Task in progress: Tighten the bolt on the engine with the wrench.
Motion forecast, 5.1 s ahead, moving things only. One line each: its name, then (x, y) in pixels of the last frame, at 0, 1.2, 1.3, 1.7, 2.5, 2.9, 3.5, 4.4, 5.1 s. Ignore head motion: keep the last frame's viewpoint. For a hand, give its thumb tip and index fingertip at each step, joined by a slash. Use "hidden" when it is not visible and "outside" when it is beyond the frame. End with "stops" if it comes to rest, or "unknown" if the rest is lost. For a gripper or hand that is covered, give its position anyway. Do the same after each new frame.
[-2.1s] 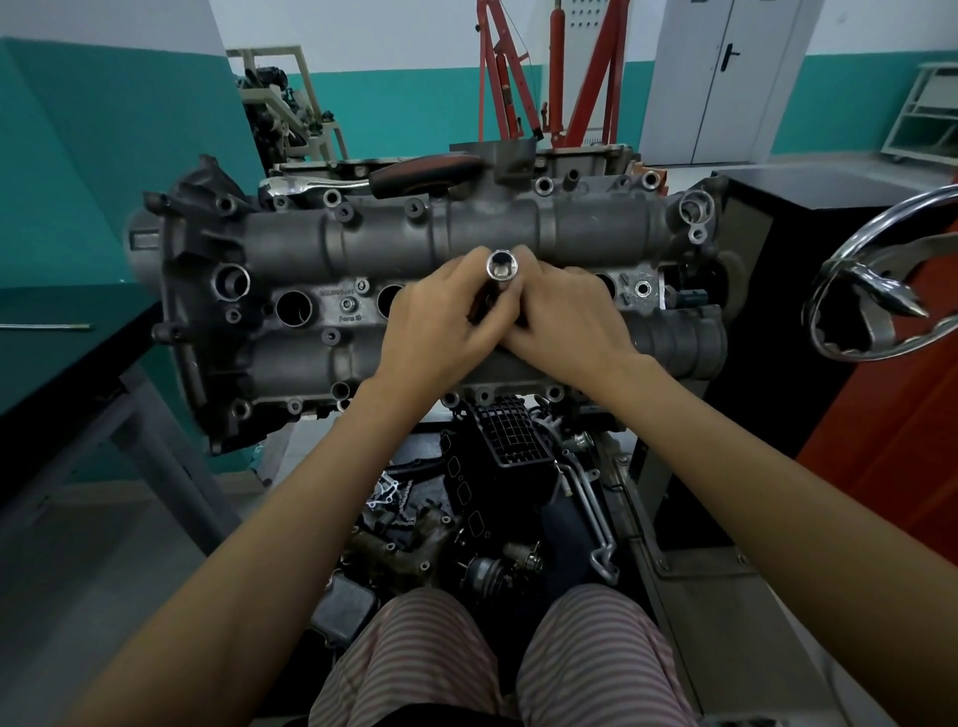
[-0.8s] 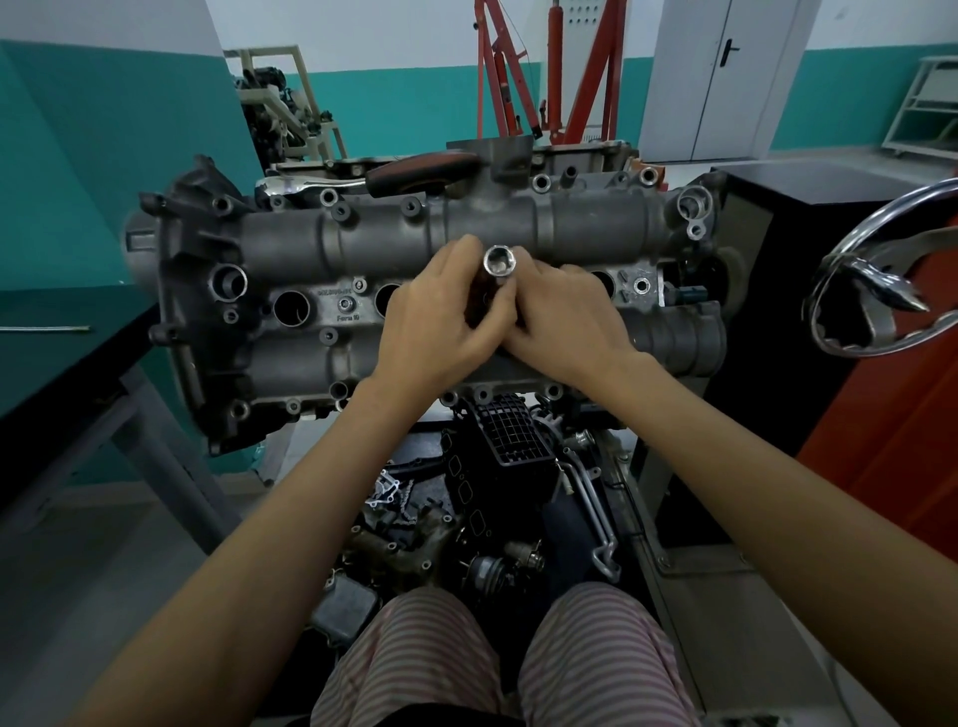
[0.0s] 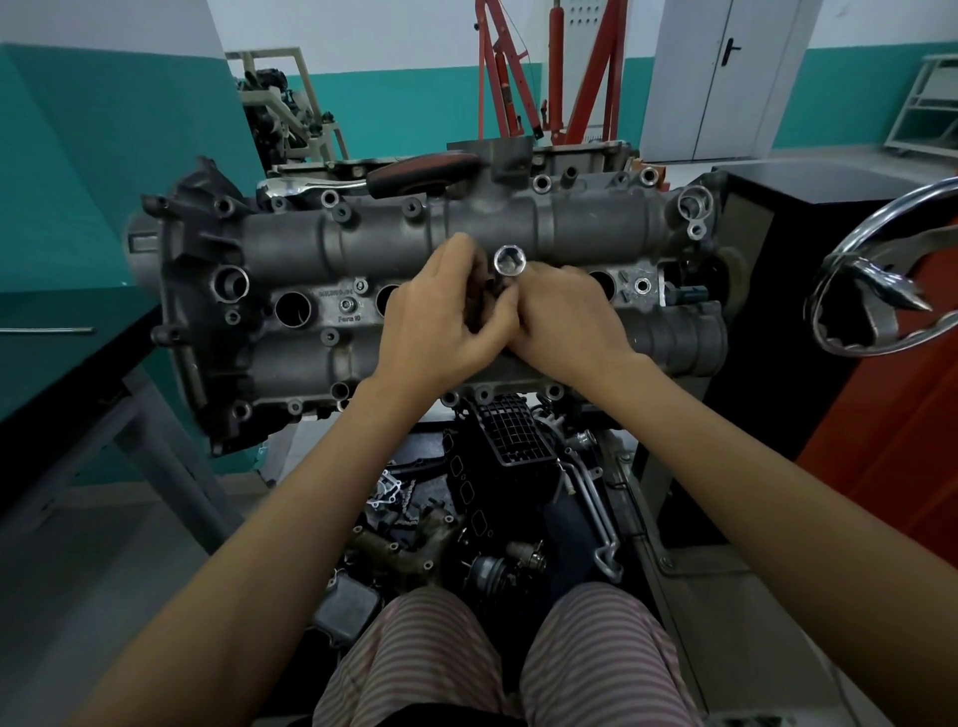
left hand: (510, 281)/(475, 285) (516, 275)/(477, 294) (509, 280)/(483, 286) (513, 281)/(481, 292) (506, 275)/(486, 289) (511, 278)/(480, 291) (511, 279)/(477, 290) (514, 269)/(481, 309) (513, 277)/(479, 315)

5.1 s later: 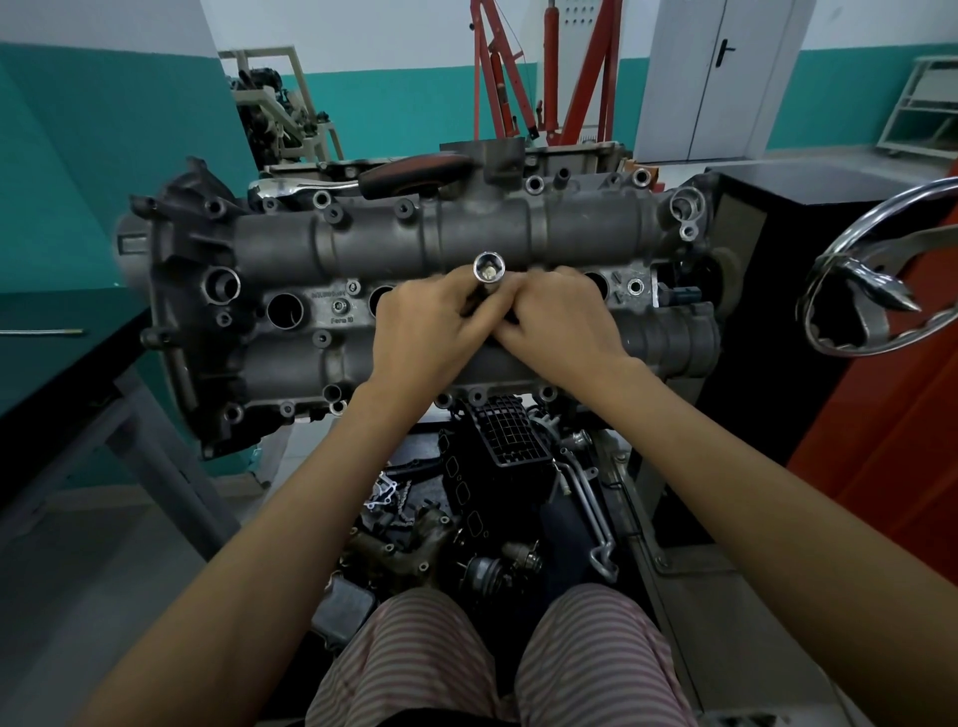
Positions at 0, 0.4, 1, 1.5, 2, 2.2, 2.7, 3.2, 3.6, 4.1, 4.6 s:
left hand: (505, 278)/(472, 317) (508, 272)/(475, 295) stops

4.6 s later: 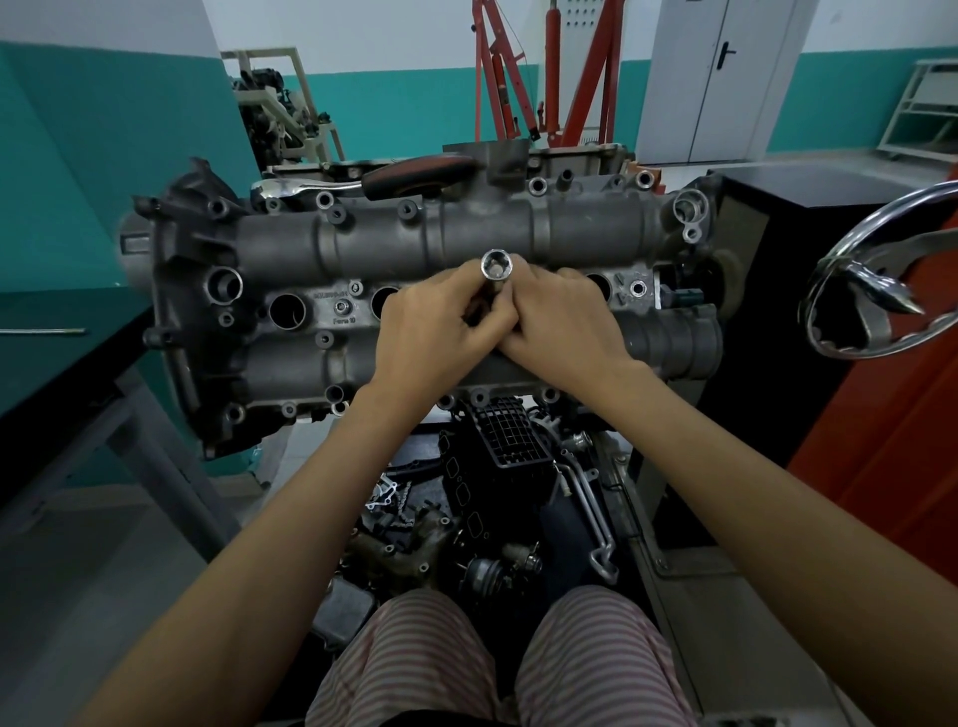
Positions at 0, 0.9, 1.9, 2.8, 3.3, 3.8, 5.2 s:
left hand: (503, 280)/(480, 302) (505, 284)/(473, 296) (507, 282)/(469, 298) (498, 279)/(479, 282) (503, 285)/(479, 282) (505, 280)/(480, 295) (515, 277)/(485, 313)
right hand: (484, 299)/(500, 282) (487, 300)/(505, 288) (481, 298)/(502, 290) (493, 299)/(484, 271) (493, 298)/(487, 274) (500, 302)/(521, 299) (491, 297)/(505, 299)

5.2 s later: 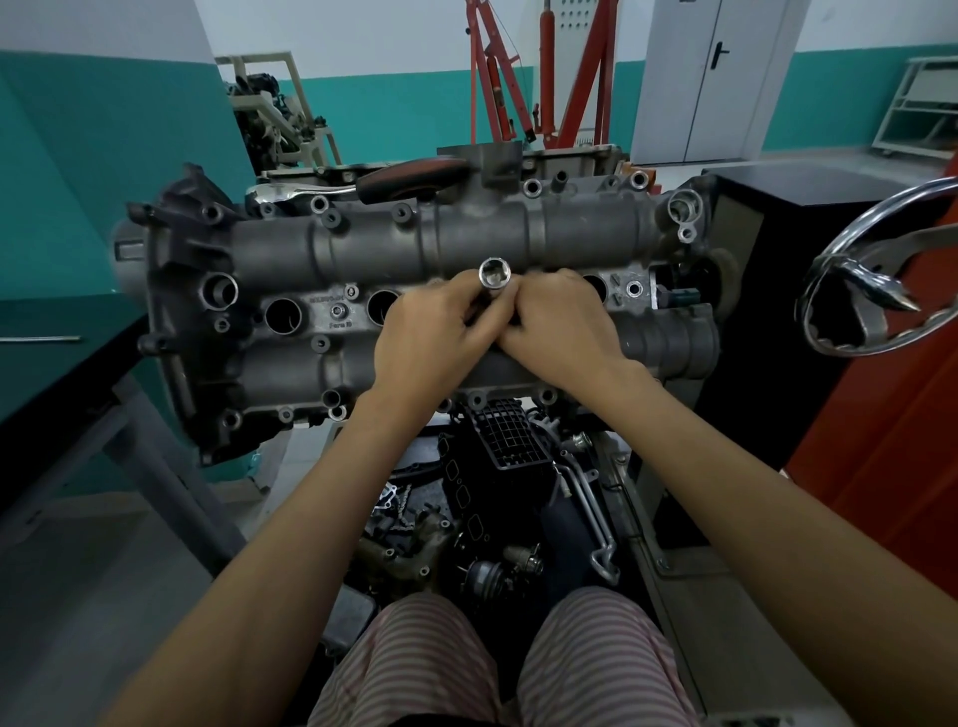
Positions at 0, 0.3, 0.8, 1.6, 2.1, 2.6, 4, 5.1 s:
left hand: (511, 279)/(481, 315) (508, 289)/(474, 310) (512, 279)/(483, 312) (502, 283)/(479, 292) (503, 280)/(476, 291) (508, 282)/(472, 295) (499, 281)/(476, 302) (511, 280)/(477, 313)
right hand: (488, 299)/(502, 301) (491, 305)/(497, 294) (488, 296)/(500, 299) (487, 295)/(499, 274) (485, 298)/(498, 285) (486, 298)/(497, 297) (483, 301)/(498, 292) (484, 302)/(497, 308)

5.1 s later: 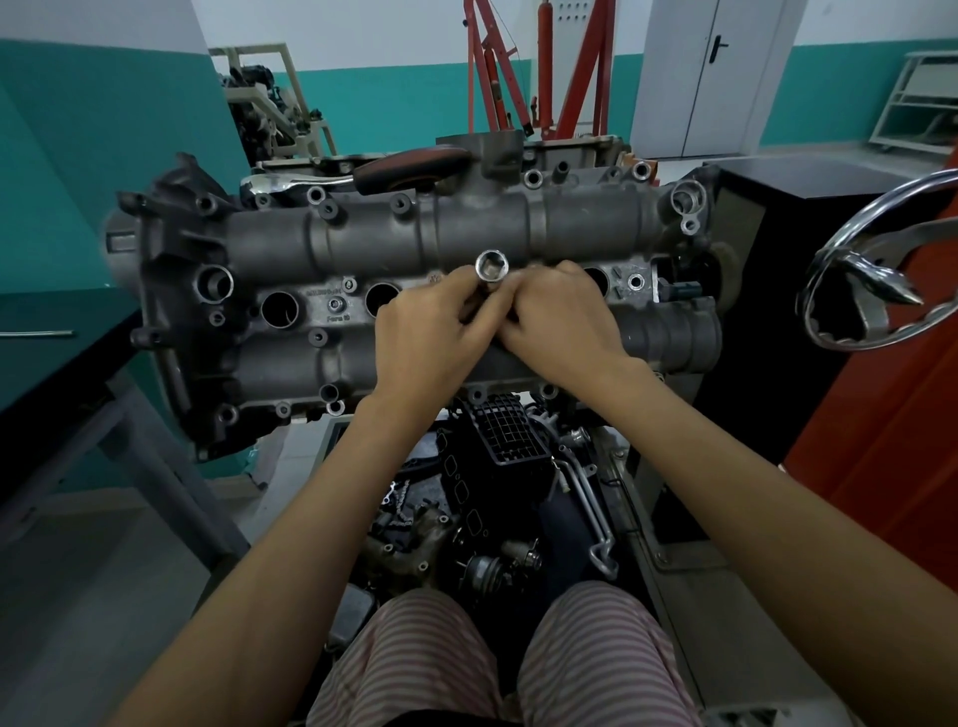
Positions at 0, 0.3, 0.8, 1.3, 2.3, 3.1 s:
left hand: (512, 273)/(477, 306) (496, 270)/(478, 287) (502, 272)/(481, 286) (497, 274)/(477, 292) stops

